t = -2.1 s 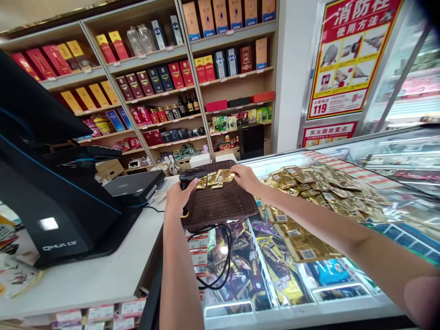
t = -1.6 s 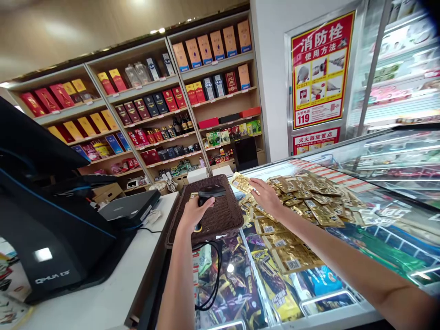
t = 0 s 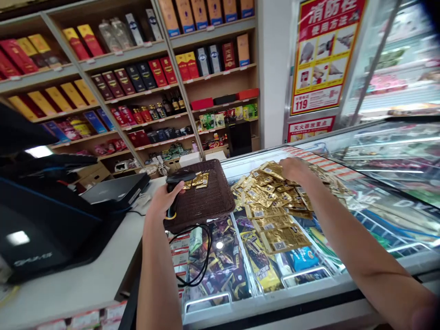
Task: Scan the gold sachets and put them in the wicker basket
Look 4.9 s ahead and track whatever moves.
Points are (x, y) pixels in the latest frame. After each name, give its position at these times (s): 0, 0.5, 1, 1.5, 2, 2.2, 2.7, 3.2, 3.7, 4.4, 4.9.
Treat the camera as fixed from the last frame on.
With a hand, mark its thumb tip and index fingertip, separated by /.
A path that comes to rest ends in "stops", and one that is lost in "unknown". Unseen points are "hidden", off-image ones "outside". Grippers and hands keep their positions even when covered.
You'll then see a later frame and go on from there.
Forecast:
black barcode scanner: (175, 183) (156, 193) (157, 191) (166, 183) (198, 178) (196, 177) (198, 177) (195, 178) (161, 185) (149, 189) (162, 185)
gold sachet: (188, 182) (188, 182) (187, 183) (212, 175) (234, 167) (233, 166) (233, 168) (248, 172) hidden hidden hidden
left hand: (185, 183)/(182, 190) (166, 189)/(165, 196) (166, 187)/(167, 194) (177, 181)/(176, 186) (208, 181)/(204, 185) (206, 179)/(203, 183) (208, 179)/(204, 184) (205, 179)/(201, 184) (171, 183)/(168, 190) (158, 186)/(160, 191) (172, 182)/(172, 189)
right hand: (284, 170)/(281, 168) (197, 190)/(199, 186) (185, 189)/(186, 191) (220, 178)/(215, 176) (244, 174)/(236, 171) (244, 173)/(236, 170) (243, 174)/(236, 171) (257, 174)/(251, 172) (241, 182)/(244, 181) unknown

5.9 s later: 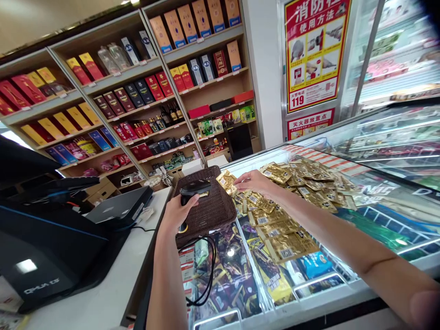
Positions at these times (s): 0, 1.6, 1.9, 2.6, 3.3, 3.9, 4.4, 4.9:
black barcode scanner: (190, 192) (154, 205) (155, 205) (159, 204) (170, 195) (196, 192) (197, 194) (201, 187)
gold sachet: (203, 194) (205, 191) (208, 190) (211, 192) (217, 185) (237, 181) (239, 180) (253, 181)
left hand: (199, 194)/(196, 199) (164, 202)/(166, 207) (164, 202)/(167, 207) (169, 202)/(170, 207) (179, 197)/(179, 203) (204, 199)/(202, 203) (205, 199)/(203, 204) (210, 191)/(207, 195)
right hand: (233, 189)/(234, 186) (200, 202)/(201, 200) (195, 200)/(195, 195) (209, 194)/(203, 195) (213, 189)/(214, 185) (240, 185)/(240, 180) (242, 184)/(244, 179) (261, 186)/(257, 180)

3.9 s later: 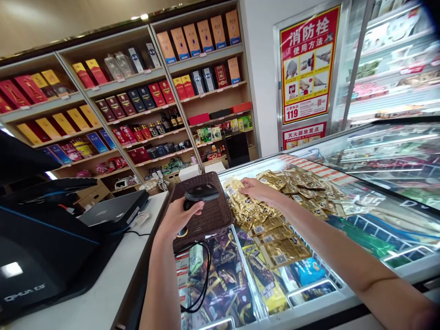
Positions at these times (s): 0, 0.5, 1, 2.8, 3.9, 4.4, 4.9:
black barcode scanner: (195, 196) (196, 197) (201, 191) hidden (382, 227) (382, 230) (378, 232)
gold sachet: (234, 187) (237, 187) (253, 189) hidden hidden hidden hidden
left hand: (203, 203)/(201, 207) (204, 202)/(202, 208) (209, 194)/(206, 199) (184, 309)/(161, 303) (173, 319)/(148, 317) (169, 324)/(146, 324) (174, 319)/(148, 317)
right hand: (238, 191)/(238, 186) (240, 190)/(242, 185) (258, 193)/(254, 186) unknown

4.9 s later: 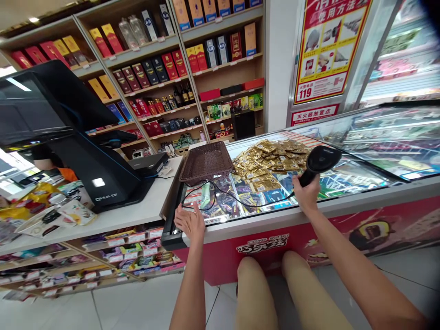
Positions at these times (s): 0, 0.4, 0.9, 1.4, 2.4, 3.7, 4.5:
black barcode scanner: (316, 165) (314, 166) (314, 166) (313, 167) (311, 170) (288, 172) (270, 178)
left hand: (194, 204)/(179, 204) (197, 202)/(182, 201) (196, 202)/(181, 203) (205, 205)/(191, 199) (209, 208)/(196, 199) unknown
right hand: (293, 176)/(305, 171) (292, 177)/(301, 172) (292, 177)/(301, 173) (291, 178)/(297, 178) (290, 178)/(293, 180) (280, 179)/(284, 184) (266, 184)/(267, 193)

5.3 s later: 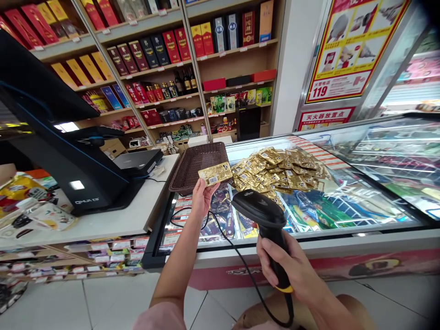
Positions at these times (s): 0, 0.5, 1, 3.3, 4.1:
black barcode scanner: (267, 225) (241, 187) (222, 161) (257, 156) (246, 163)
gold sachet: (215, 174) (212, 174) (195, 152) (220, 161) (220, 161)
gold sachet: hidden hidden hidden (235, 148) (216, 148)
left hand: (204, 179)/(207, 175) (204, 178)/(206, 176) (188, 156)/(191, 153) (240, 146)/(238, 147) (209, 147)/(207, 153)
right hand: (260, 239)/(264, 247) (237, 203)/(238, 198) (220, 173)/(222, 171) (254, 162)/(250, 163) (244, 170)/(242, 173)

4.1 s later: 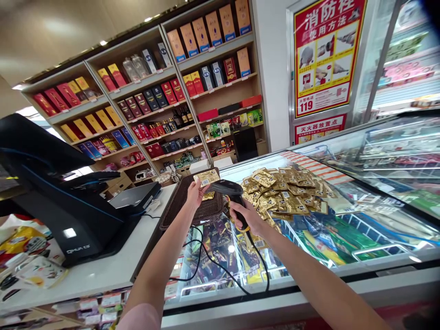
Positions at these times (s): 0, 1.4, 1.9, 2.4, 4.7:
black barcode scanner: (232, 195) (240, 189) (249, 179) (238, 190) (252, 182)
gold sachet: (207, 178) hidden (211, 189) stops
gold sachet: hidden hidden hidden (218, 175) (204, 191)
right hand: (230, 204)/(230, 206) (237, 196)/(235, 197) (246, 184)/(243, 186) (234, 198)/(234, 201) (246, 186)/(247, 190)

